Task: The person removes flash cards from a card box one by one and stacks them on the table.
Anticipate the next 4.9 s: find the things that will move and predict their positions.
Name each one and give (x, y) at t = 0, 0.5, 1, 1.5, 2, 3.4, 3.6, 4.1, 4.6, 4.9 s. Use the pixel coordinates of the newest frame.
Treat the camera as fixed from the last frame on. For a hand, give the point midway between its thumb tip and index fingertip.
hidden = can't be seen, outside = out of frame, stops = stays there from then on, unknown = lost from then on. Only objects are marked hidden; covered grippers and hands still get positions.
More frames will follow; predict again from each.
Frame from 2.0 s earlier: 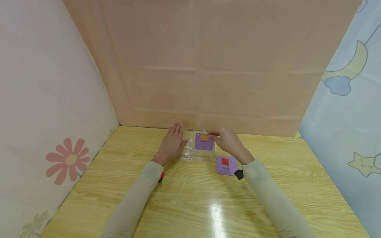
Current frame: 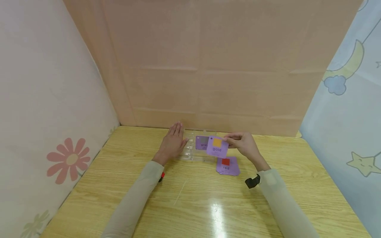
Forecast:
purple flash card with gold square: (217, 147) (221, 153) (225, 157) (227, 160) (226, 161) (227, 164) stops
right hand: (228, 140) (231, 146) (234, 149) (235, 152) (235, 153) (235, 158) (234, 158) (234, 158) (235, 156) (236, 155)

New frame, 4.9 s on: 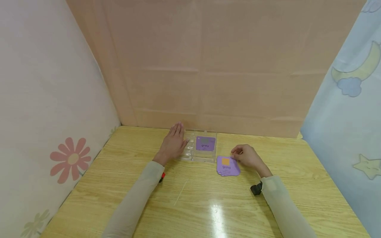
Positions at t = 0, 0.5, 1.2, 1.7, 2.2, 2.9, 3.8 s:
right hand: (236, 156) (234, 153) (229, 150) (228, 147) (225, 144) (220, 143) (212, 143)

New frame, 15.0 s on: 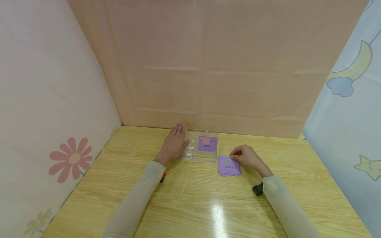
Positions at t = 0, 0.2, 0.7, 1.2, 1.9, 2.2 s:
right hand: (235, 159) (235, 158) (235, 156) (233, 154) (231, 148) unknown

